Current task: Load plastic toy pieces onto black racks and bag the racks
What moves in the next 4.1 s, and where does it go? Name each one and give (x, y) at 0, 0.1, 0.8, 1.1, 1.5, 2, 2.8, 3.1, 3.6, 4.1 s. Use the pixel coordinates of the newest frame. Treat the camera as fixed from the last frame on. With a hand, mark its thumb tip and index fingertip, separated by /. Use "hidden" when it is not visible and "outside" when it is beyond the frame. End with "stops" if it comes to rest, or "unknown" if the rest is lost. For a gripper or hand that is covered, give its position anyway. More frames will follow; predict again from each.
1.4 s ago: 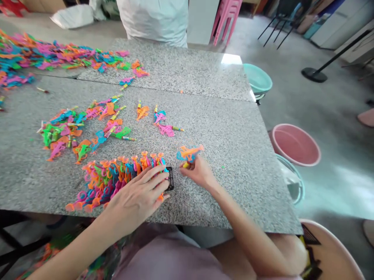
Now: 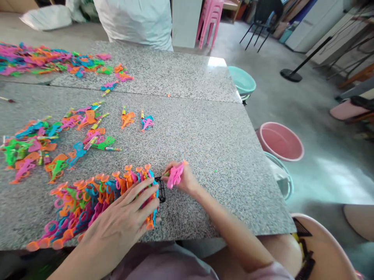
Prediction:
pink toy gun: (175, 175) (165, 179) (159, 180) (159, 180) (159, 180) hidden hidden hidden hidden hidden
pink and blue toy gun: (147, 122) (147, 122) (147, 122) (139, 121) (177, 149) (174, 200) hidden hidden hidden hidden
green and pink toy gun: (105, 143) (105, 143) (105, 143) (105, 143) (105, 143) (105, 143) (105, 143) (104, 144) (177, 164) (149, 185)
left hand: (151, 211)/(159, 201) (150, 211)/(159, 200) (159, 212)/(161, 202) (158, 212)/(162, 203) (156, 210)/(161, 201) (155, 209)/(162, 197) (143, 214)/(149, 202) (142, 218)/(148, 204) (137, 219)/(150, 211) (135, 221)/(148, 209)
right hand: (164, 176)/(164, 173) (160, 181)/(160, 179) (159, 164)/(154, 164) (144, 117)/(139, 117) (181, 155)/(179, 151) (163, 201)/(163, 198) (154, 176)/(150, 169) (114, 156)/(114, 146) (171, 176)/(169, 173) (149, 183)/(144, 179)

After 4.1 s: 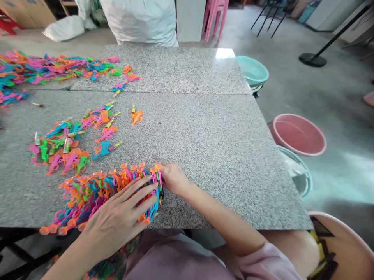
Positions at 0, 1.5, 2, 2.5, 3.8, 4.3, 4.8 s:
black rack filled with colorful toys: (108, 198) (108, 198) (108, 198) (108, 198) hidden hidden (228, 245)
clear plastic bag: hidden (297, 176) outside outside hidden hidden (233, 194)
right hand: (158, 176)/(153, 172) (292, 198)/(303, 202) outside outside unknown

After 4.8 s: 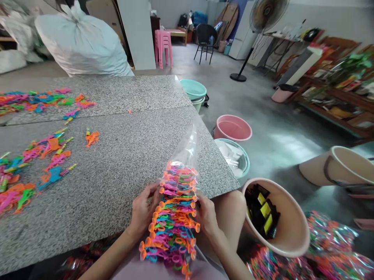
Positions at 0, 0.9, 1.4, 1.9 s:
black rack filled with colorful toys: (174, 216) (180, 216) (179, 220) (183, 219)
clear plastic bag: (178, 179) (189, 183) (192, 187) (193, 199)
left hand: (160, 193)/(160, 190) (164, 197)/(165, 197) (159, 207)/(167, 206) (151, 231)/(163, 229)
right hand: (189, 203)/(188, 199) (208, 213)/(205, 208) (210, 221)/(203, 218) (216, 262)/(209, 254)

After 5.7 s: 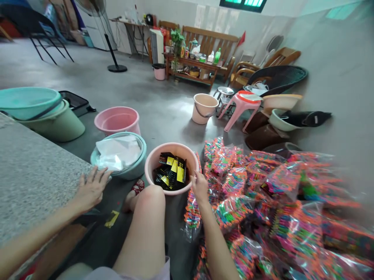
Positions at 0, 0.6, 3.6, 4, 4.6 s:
black slotted rack: hidden (194, 159) hidden hidden outside
left hand: (98, 188)/(111, 173) (108, 188)/(119, 175) unknown
right hand: (187, 173)/(191, 168) (196, 161)/(196, 158) outside/(2, 198) unknown

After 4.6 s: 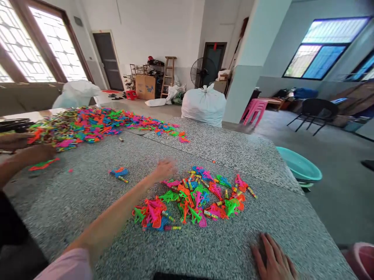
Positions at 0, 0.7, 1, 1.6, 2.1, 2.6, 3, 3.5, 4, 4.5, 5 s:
black slotted rack: (184, 277) (184, 277) outside outside outside outside stops
small pile of colorful toy guns: (196, 200) (220, 212) (226, 209) stops
blue and orange toy gun: hidden hidden hidden (206, 253) (206, 253) (206, 253) (205, 255) outside outside outside outside
pink and orange toy gun: hidden hidden hidden hidden (214, 231) (214, 231) (214, 231) (214, 231) (214, 231) (214, 231) (227, 279)
left hand: (172, 172)/(172, 165) (199, 215)/(196, 197) (186, 195)/(179, 180) outside outside outside outside outside outside outside outside
right hand: (256, 253)/(257, 237) outside/(242, 257) outside outside outside outside (217, 271)/(217, 263) outside outside/(190, 265) (210, 260)/(198, 242) outside/(224, 268)

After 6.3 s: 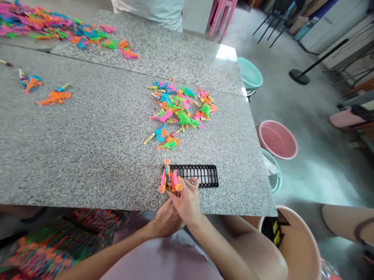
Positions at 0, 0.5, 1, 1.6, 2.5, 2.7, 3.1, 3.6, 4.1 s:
pink and orange toy gun: (176, 181) (181, 178) (168, 186) stops
orange and green toy gun: (169, 144) (169, 144) (169, 144) (191, 157) (172, 169) stops
blue and orange toy gun: (160, 134) (160, 134) (160, 134) (160, 134) (166, 129) (183, 140) (194, 144) (182, 181) (182, 185)
right hand: (168, 188)/(171, 191) (171, 186)/(172, 187) (172, 186)/(170, 189) (181, 155)/(176, 154) (160, 143)/(161, 147) (183, 149)/(180, 150) (195, 152)/(201, 144) (173, 188)/(173, 186) (172, 187)/(172, 187)

